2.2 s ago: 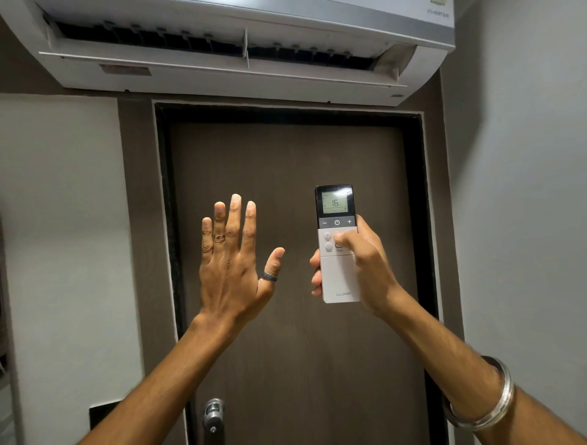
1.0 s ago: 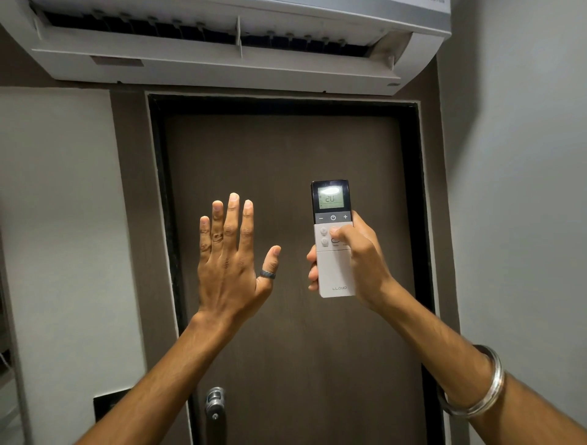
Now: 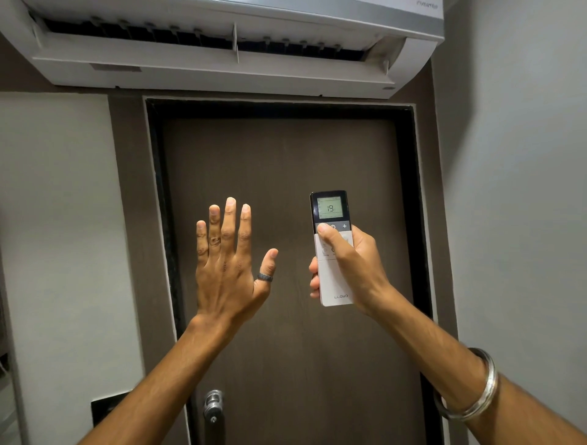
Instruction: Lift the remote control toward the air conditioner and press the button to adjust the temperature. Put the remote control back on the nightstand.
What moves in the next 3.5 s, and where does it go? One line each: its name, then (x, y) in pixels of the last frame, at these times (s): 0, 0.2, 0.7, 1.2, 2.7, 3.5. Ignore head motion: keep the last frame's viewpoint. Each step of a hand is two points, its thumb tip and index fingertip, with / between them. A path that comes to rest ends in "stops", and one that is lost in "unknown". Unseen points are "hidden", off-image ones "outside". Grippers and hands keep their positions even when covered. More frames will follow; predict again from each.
white and black air conditioner remote: (333, 248) (334, 246) (337, 244) (337, 246) outside outside
left hand: (269, 247)/(239, 204) (270, 246)/(238, 203) (269, 244)/(238, 202) (271, 246)/(240, 204) outside outside
right hand: (319, 225)/(323, 241) (321, 223)/(325, 238) (322, 222)/(329, 238) (324, 224)/(329, 239) outside outside

